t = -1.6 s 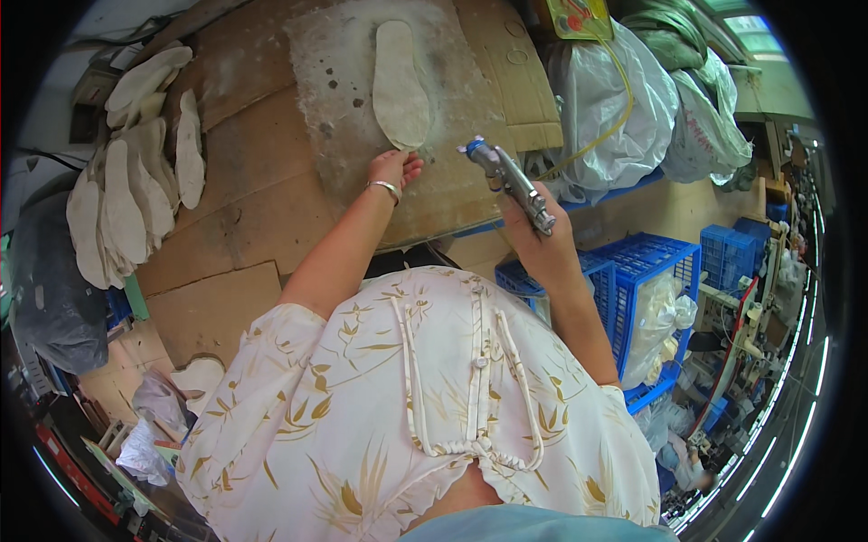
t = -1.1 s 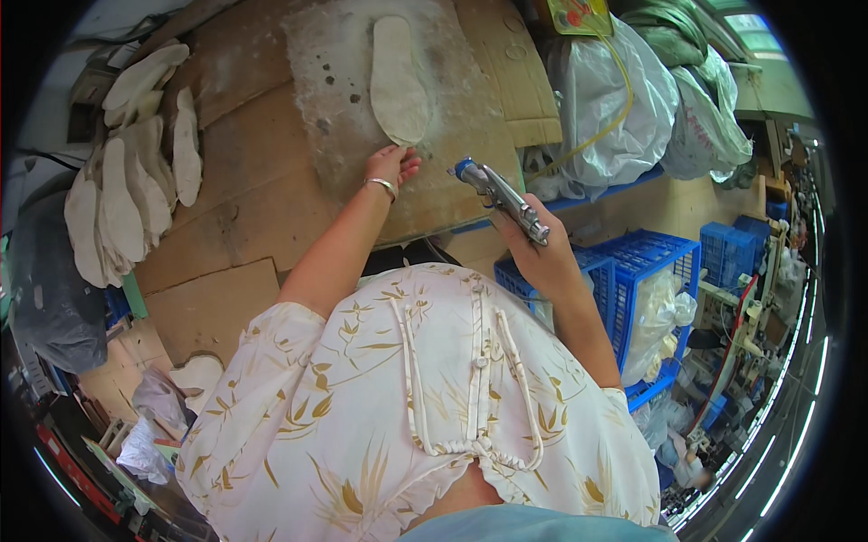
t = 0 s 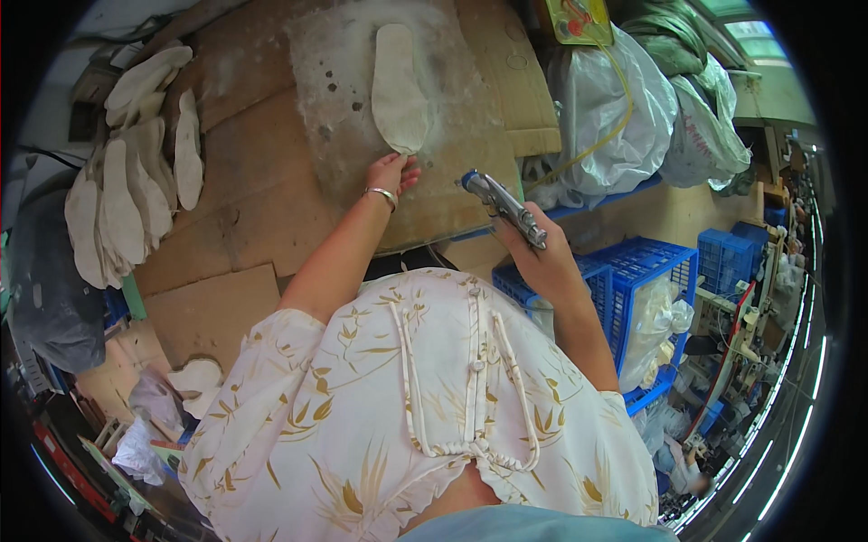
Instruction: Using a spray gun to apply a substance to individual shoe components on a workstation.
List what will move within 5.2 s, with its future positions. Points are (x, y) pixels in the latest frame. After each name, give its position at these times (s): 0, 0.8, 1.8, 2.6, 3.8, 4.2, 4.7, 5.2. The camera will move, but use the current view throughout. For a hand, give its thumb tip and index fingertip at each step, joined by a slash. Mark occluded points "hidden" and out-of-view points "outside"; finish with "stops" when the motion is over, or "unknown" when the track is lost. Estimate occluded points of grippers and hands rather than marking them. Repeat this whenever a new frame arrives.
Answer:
metal spray gun with blue nozzle: (503, 205) (516, 127) (393, 167) (365, 199) (452, 211) (469, 217) (533, 216) (513, 185)
cream fabric insole: (399, 89) (400, 87) (152, 344) (174, 360) (181, 349) stops
cream fabric insole: (189, 150) (189, 150) (189, 150) (189, 150) (188, 149) (200, 62) (370, 43) (394, 90)
left hand: (405, 157)/(407, 155) (407, 153)/(409, 151) (141, 357)/(139, 358) (185, 348)/(184, 349) (203, 185)/(206, 185) (172, 71)/(176, 68) (366, 97)/(364, 94) (400, 149)/(400, 154)
right hand: (504, 225)/(512, 223) (508, 151)/(513, 151) (404, 179)/(400, 175) (376, 212)/(377, 208) (453, 234)/(452, 239) (465, 237)/(466, 232) (528, 238)/(523, 233) (516, 208)/(516, 192)

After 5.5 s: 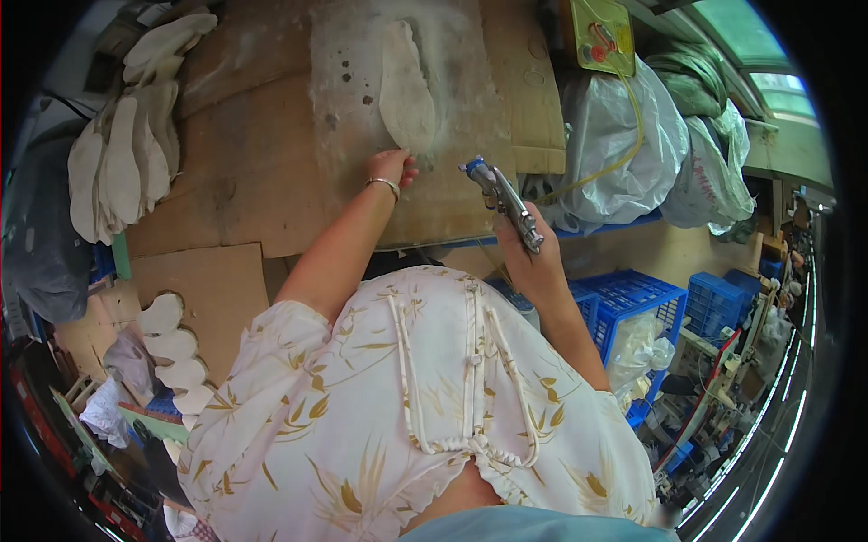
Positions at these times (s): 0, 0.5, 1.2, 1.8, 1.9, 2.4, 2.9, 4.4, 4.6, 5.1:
metal spray gun with blue nozzle: (505, 199) (472, 113) (478, 98) (487, 112) (476, 123) (478, 148) (489, 173) (505, 227) (495, 232) (503, 186)
right hand: (499, 221)/(504, 212) (458, 135)/(475, 138) (467, 116)/(482, 127) (470, 134)/(486, 142) (468, 141)/(483, 147) (474, 167)/(486, 168) (481, 198)/(493, 192) (497, 253)/(506, 247) (492, 255)/(503, 249) (493, 215)/(502, 211)

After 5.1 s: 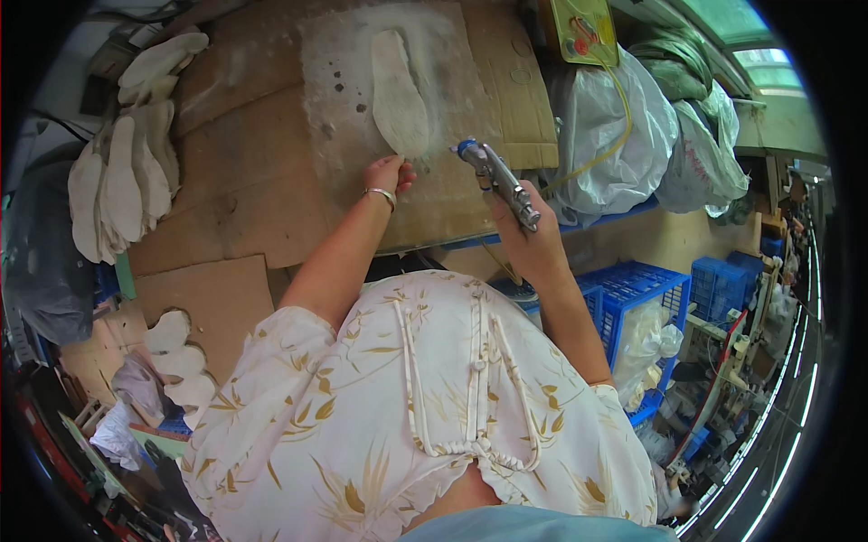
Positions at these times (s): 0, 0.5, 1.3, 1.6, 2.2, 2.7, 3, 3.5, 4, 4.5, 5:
metal spray gun with blue nozzle: (499, 179) (503, 123) (435, 160) (394, 182) (372, 202) (417, 202) (445, 198) (505, 231) (471, 174) (468, 148) (469, 170)
cream fabric insole: (399, 95) (401, 94) (138, 280) (124, 304) (158, 299) stops
cream fabric insole: (122, 180) (122, 180) (122, 180) (122, 180) (122, 180) (126, 181) (126, 141) (369, 57) (396, 105) stops
left hand: (401, 157)/(401, 158) (404, 152)/(404, 154) (125, 299)/(126, 302) (140, 300)/(141, 303) (214, 280)/(218, 277) (141, 218)/(141, 225) (132, 141)/(134, 138) (365, 78)/(361, 72) (411, 164)/(409, 168) (406, 163)/(407, 169) (404, 164)/(406, 171)
right hand: (492, 208)/(500, 204) (493, 151)/(498, 145) (445, 172)/(438, 169) (402, 198)/(398, 193) (381, 212)/(383, 223) (419, 215)/(418, 224) (442, 219)/(439, 220) (496, 249)/(494, 250) (467, 197)/(474, 188) (463, 166)/(472, 167) (466, 189)/(475, 189)

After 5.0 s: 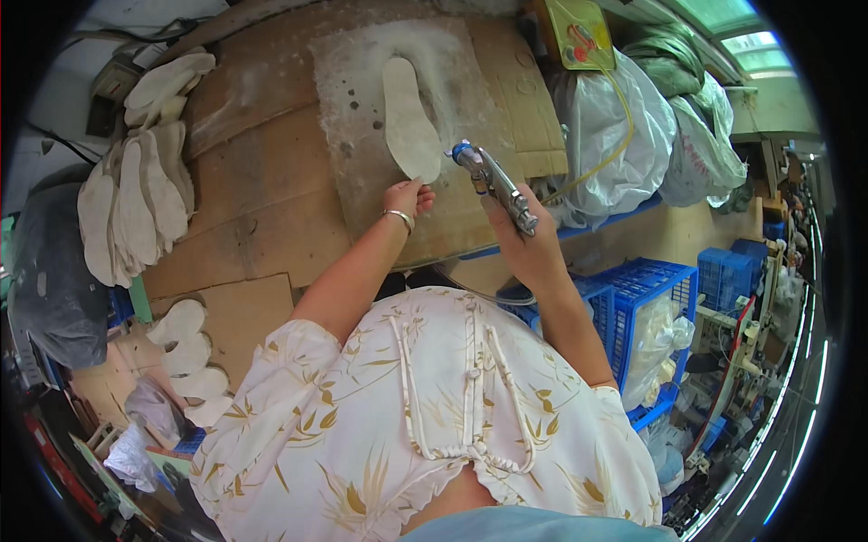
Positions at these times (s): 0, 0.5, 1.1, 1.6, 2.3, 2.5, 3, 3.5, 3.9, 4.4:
metal spray gun with blue nozzle: (495, 183) (504, 190) (506, 187) (508, 218) (519, 234) (518, 239) (522, 255) (521, 258) (541, 178) (520, 178)
cream fabric insole: (410, 122) (410, 123) (410, 123) (411, 123) (411, 124) (412, 125) (414, 126) (415, 125) (413, 122) (225, 283)
left hand: (420, 179)/(423, 185) (420, 180)/(423, 185) (420, 180)/(422, 185) (418, 181)/(421, 185) (418, 182)/(421, 185) (419, 181)/(421, 185) (419, 181)/(422, 185) (417, 182)/(420, 185) (421, 177)/(422, 178) (240, 231)/(242, 217)
right hand: (493, 201)/(501, 201) (501, 210)/(508, 209) (501, 210)/(508, 209) (508, 239)/(515, 232) (511, 260)/(518, 255) (512, 265)/(519, 258) (519, 277)/(524, 270) (520, 276)/(525, 269) (535, 207)/(536, 196) (529, 193)/(516, 188)

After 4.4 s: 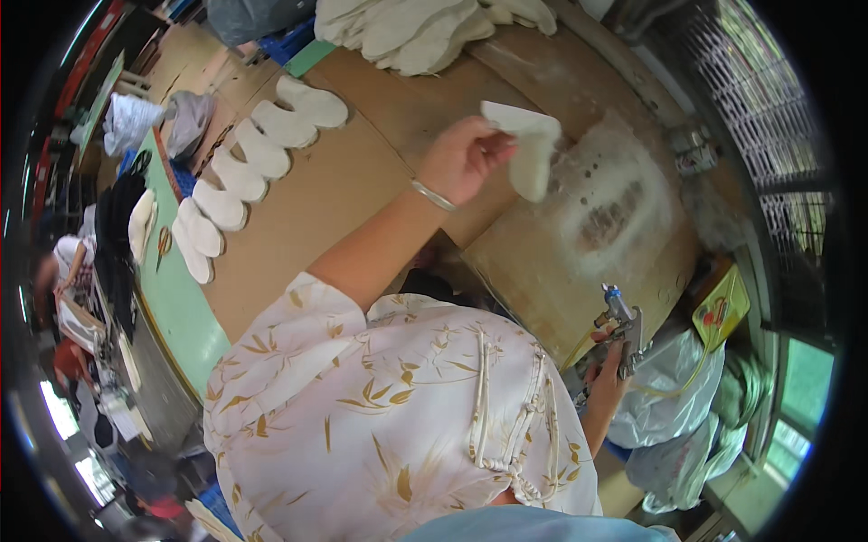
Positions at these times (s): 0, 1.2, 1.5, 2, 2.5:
metal spray gun with blue nozzle: (624, 327) (521, 206) (516, 213) (546, 240) (582, 258)
cream fabric insole: (529, 144) (157, 267) (204, 289) (210, 298) (195, 261)
left hand: (485, 129)/(496, 127) (173, 297)/(174, 296) (231, 327)/(234, 324) (250, 318)/(250, 323) (369, 62)/(358, 67)
right hand: (619, 340)/(614, 329) (523, 218)/(520, 218) (518, 224)/(515, 226) (551, 250)/(546, 248) (576, 267)/(572, 260)

